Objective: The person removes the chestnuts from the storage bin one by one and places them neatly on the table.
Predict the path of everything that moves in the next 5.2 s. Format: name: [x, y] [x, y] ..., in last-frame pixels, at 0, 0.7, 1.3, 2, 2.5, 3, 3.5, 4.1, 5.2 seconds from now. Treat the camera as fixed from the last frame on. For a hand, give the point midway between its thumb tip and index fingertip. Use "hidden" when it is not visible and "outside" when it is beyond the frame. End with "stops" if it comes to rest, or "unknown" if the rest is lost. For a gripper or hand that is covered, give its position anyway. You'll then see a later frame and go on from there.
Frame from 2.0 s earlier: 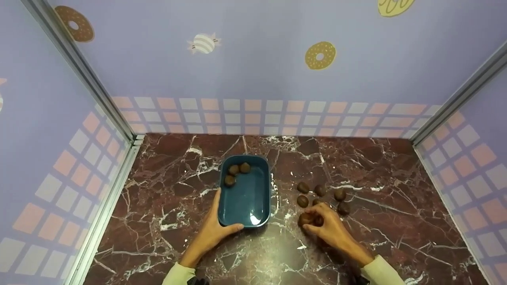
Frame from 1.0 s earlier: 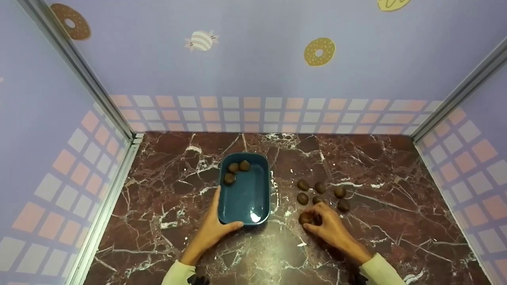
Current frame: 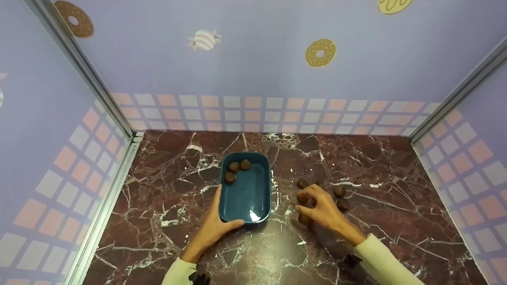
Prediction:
brown chestnut: [246, 165] [246, 165] [246, 165] [246, 165] [245, 166] [241, 173] [241, 173] [245, 173] [277, 183]
right hand: [294, 198] [261, 176] [251, 165] [243, 165] [243, 165] [241, 173] [240, 173] [242, 172] [273, 181]

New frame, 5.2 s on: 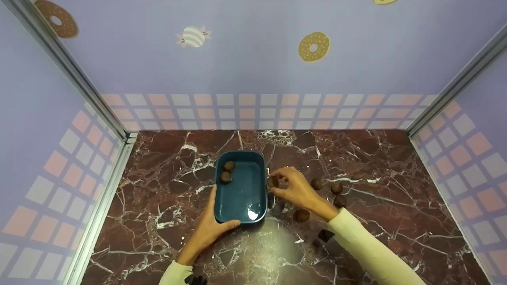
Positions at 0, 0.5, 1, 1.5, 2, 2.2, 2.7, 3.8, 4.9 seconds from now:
brown chestnut: [273, 182] [290, 189] [299, 194] [314, 200] [321, 206] [322, 208] [319, 212] stops
right hand: [268, 180] [286, 187] [299, 191] [309, 199] [315, 203] [317, 204] [316, 209] [318, 202] [282, 181]

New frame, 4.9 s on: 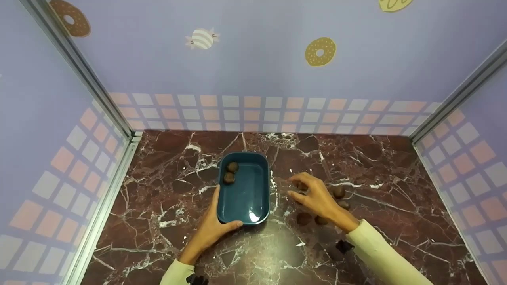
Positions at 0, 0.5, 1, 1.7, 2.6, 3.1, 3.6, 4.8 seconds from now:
brown chestnut: [229, 178] [229, 178] [229, 178] [229, 178] [229, 178] [229, 179] [228, 182] [249, 192]
right hand: [285, 184] [269, 179] [254, 177] [236, 180] [226, 178] [224, 178] [225, 182] [245, 190]

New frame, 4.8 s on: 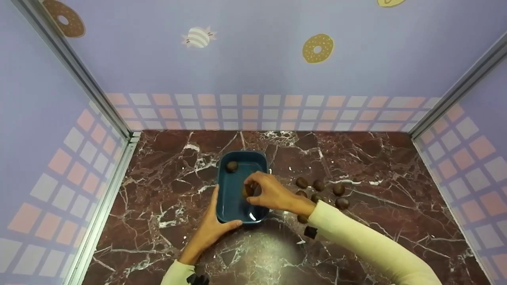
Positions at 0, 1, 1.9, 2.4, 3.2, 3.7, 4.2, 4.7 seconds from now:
brown chestnut: [248, 191] [270, 197] [303, 196] [316, 198] [337, 208] [343, 215] stops
right hand: [244, 189] [267, 194] [301, 194] [312, 197] [332, 206] [339, 212] [341, 214] [341, 215]

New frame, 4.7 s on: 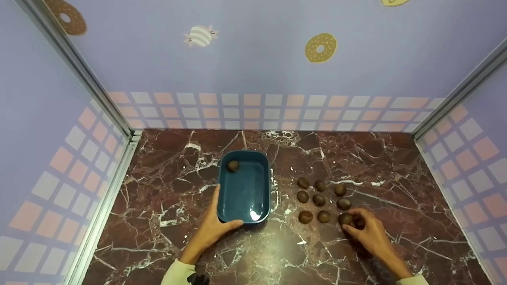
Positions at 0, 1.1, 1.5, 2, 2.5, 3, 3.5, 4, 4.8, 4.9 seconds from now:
right hand: [342, 216] [344, 209] [332, 199] [314, 188] [297, 181] [282, 174] [267, 171] [251, 169] [235, 168] [234, 168]

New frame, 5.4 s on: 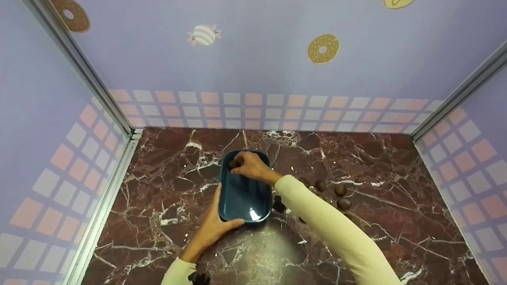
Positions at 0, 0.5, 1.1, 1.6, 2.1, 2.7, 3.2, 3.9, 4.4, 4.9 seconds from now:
brown chestnut: [234, 165] [234, 163] [232, 167] [231, 170] [230, 172] [245, 178] [255, 181] [274, 179] [292, 177] [309, 170]
right hand: [230, 164] [229, 158] [226, 164] [226, 171] [227, 173] [241, 177] [250, 178] [269, 177] [288, 174] [305, 167]

